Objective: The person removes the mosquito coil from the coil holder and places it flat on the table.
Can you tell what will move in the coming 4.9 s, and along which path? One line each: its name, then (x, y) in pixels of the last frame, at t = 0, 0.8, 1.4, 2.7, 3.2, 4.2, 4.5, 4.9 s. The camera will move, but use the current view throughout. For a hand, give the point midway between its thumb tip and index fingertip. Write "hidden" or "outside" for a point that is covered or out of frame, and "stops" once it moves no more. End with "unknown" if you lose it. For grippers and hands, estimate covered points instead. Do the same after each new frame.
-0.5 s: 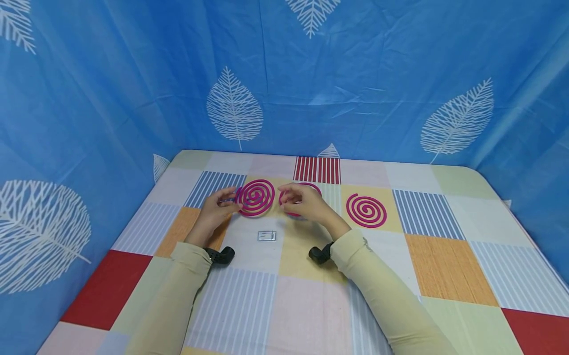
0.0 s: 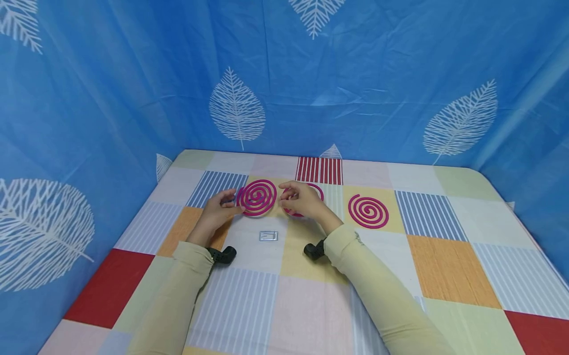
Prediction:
pink mosquito coil: (257, 197) (257, 197) (257, 197) (256, 196) (257, 194) (261, 189) (263, 190) (267, 188)
left hand: (241, 199) (241, 202) (240, 201) (241, 199) (242, 198) (245, 194) (246, 194) (251, 191)

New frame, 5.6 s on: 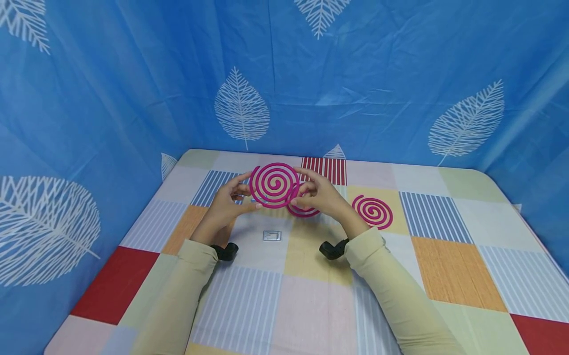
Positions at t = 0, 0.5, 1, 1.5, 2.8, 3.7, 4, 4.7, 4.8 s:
pink mosquito coil: (275, 185) (279, 186) (285, 187) (291, 189) (306, 196) (312, 197) (313, 199) stops
left hand: (257, 188) (261, 188) (267, 189) (273, 192) (289, 200) (295, 200) (295, 202) stops
right hand: (294, 184) (299, 185) (306, 187) (313, 190) (328, 198) (334, 200) stops

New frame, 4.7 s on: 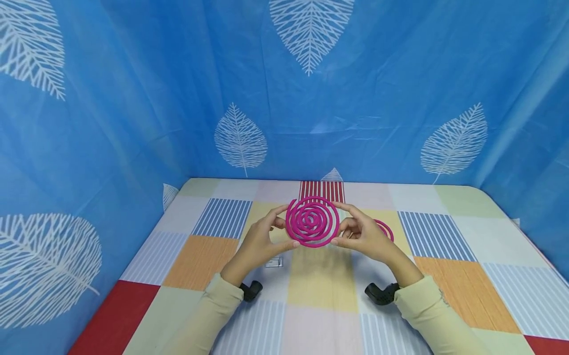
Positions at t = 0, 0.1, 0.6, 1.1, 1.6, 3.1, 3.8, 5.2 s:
pink mosquito coil: (312, 222) (313, 222) (317, 221) (324, 218) (333, 217) (361, 214) (370, 213) (388, 216)
left hand: (296, 225) (297, 224) (299, 224) (306, 221) (316, 220) (342, 216) (351, 214) (368, 216)
right hand: (334, 223) (334, 222) (338, 222) (345, 219) (357, 218) (386, 213) (395, 212) (411, 217)

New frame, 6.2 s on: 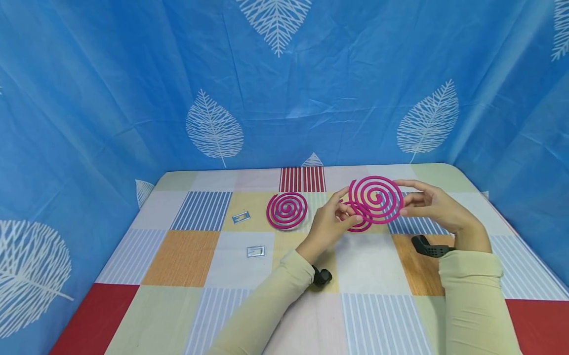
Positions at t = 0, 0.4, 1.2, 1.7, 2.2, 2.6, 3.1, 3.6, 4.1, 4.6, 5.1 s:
pink mosquito coil: (376, 200) (381, 199) (388, 203) (394, 206) (397, 208) (398, 210) (398, 212) stops
left hand: (358, 201) (363, 201) (371, 204) (376, 209) (381, 213) (382, 214) (384, 215) stops
right hand: (401, 199) (406, 199) (414, 203) (417, 206) (421, 209) (422, 211) (422, 213) (422, 215) (421, 216) (425, 216) (428, 217)

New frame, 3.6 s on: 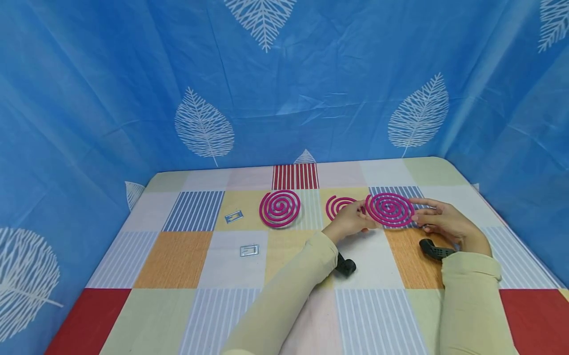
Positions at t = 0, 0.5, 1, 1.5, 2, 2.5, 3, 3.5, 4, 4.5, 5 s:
left hand: (376, 213) (375, 214) (375, 214) (376, 214) (379, 214) (379, 211) (381, 201) (376, 196) (373, 192) (363, 186) (345, 174)
right hand: (413, 210) (412, 210) (417, 210) (420, 211) (419, 209) (411, 206) (409, 196) (409, 187) (406, 182) (401, 177) (398, 174)

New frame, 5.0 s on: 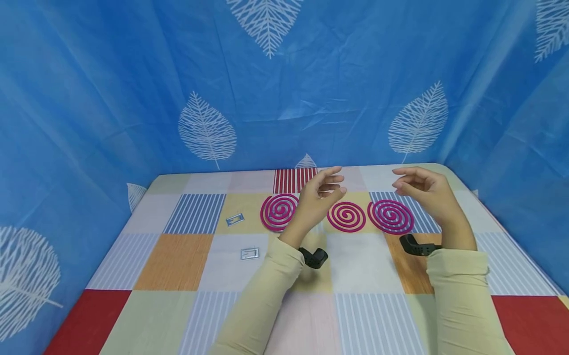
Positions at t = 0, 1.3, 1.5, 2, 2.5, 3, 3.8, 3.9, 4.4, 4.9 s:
left hand: (346, 179) (316, 178) (312, 179) (291, 176) (283, 175) (286, 182) (271, 193) (270, 194) (263, 198) (261, 200)
right hand: (398, 179) (377, 182) (373, 184) (365, 187) (353, 192) (340, 198) (326, 204) (324, 204) (316, 205) (311, 204)

